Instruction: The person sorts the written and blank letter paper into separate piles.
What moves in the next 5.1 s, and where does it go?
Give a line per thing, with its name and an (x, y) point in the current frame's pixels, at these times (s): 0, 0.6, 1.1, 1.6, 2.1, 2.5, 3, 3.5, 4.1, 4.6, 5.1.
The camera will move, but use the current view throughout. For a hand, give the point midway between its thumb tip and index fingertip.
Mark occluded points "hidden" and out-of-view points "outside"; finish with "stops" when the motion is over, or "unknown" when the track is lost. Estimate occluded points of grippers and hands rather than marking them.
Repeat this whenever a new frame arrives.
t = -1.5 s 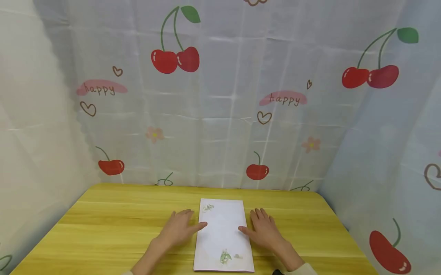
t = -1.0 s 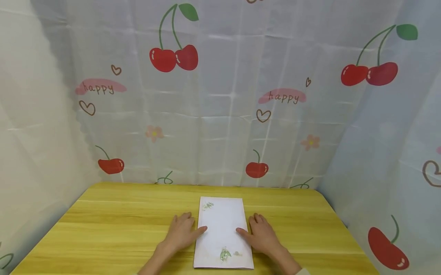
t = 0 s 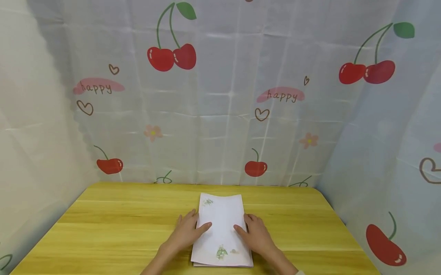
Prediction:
blank floral letter paper: (221, 229) (204, 220) (155, 230) (152, 232) stops
written floral letter paper: hidden (222, 228) (222, 228) (222, 228) (222, 228) (222, 228) (222, 229) (222, 229) (264, 222) (291, 235) (289, 234)
left hand: (208, 219) (187, 209) (143, 216) unknown
right hand: (241, 220) (228, 213) (177, 227) (187, 224) (241, 222) (243, 230) (242, 230) (244, 222) (287, 218) (314, 231) (285, 229)

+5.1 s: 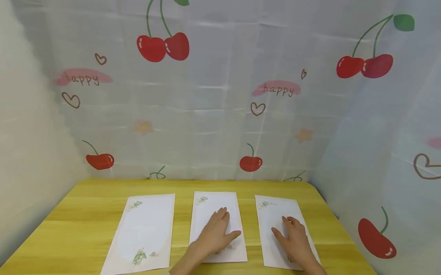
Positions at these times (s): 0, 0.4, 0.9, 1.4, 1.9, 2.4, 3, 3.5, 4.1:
blank floral letter paper: (216, 225) (216, 225) (215, 226) (215, 227) (204, 220) (156, 224) (146, 231) stops
left hand: (235, 223) (198, 229) (199, 228) (198, 222) (187, 215) (138, 217) (125, 232) (131, 229) (195, 228)
right hand: (280, 224) (242, 225) (235, 227) (238, 222) (227, 215) (178, 221) (168, 234) (174, 225) (238, 227)

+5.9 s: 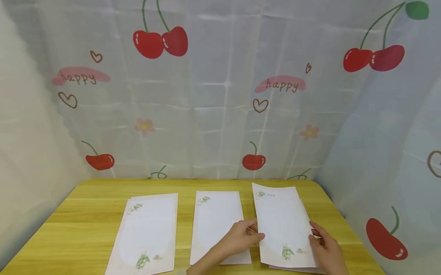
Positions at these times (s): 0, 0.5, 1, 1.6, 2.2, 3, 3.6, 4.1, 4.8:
written floral letter paper: (283, 226) (296, 236) stops
blank floral letter paper: (219, 225) (219, 225) (219, 225) (219, 225) (216, 227) (202, 224) (144, 233) (141, 237) (140, 236)
left hand: (263, 229) (276, 247) (250, 234) (198, 235) (203, 235) (186, 221) (121, 236) (117, 241) (195, 233)
right hand: (312, 230) (323, 242) unknown

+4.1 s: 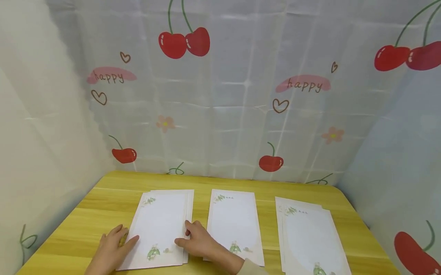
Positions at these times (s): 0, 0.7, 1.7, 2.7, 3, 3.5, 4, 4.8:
written floral letter paper: (234, 225) (234, 225) (233, 224) (300, 231) (314, 239) (312, 240) stops
left hand: (136, 231) (209, 230) (214, 221) (274, 230) (290, 236) (289, 243) (276, 240) (212, 226)
right hand: (183, 234) (252, 226) (257, 227) (330, 242) (349, 254) (344, 255) (332, 246) (261, 233)

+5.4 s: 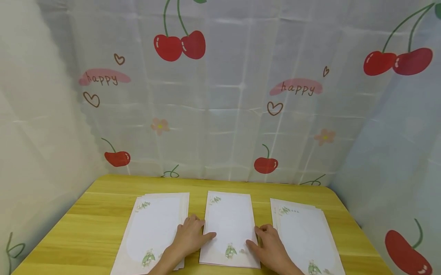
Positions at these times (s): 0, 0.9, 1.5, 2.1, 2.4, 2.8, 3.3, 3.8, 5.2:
blank floral letter paper: (229, 228) (211, 220) (156, 231) (154, 239) stops
written floral letter paper: hidden (230, 226) (230, 226) (230, 226) (230, 226) (230, 226) (230, 226) (228, 227) (259, 222)
left hand: (213, 231) (189, 217) (130, 230) (133, 244) (133, 243) (163, 227) (202, 233) (210, 238) (237, 220)
right hand: (253, 234) (234, 223) (184, 235) (179, 248) (181, 246) (208, 227) (250, 234) (250, 237) (287, 229)

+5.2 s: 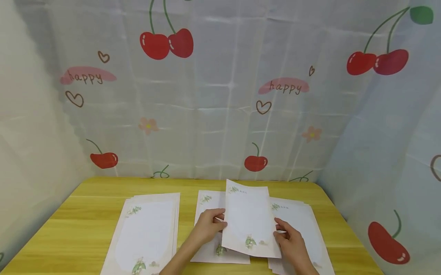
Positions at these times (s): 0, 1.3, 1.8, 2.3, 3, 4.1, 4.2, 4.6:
written floral letter paper: (249, 220) (296, 237) stops
blank floral letter paper: (210, 209) (210, 209) (210, 209) (210, 209) (215, 230) (214, 232) (215, 232) (214, 223)
left hand: (228, 218) (274, 244) (255, 235) (203, 222) (198, 237) (202, 222) (202, 220) (197, 215)
right hand: (277, 226) (324, 248) (305, 237) (253, 224) (240, 226) (242, 219) (243, 219) (246, 211)

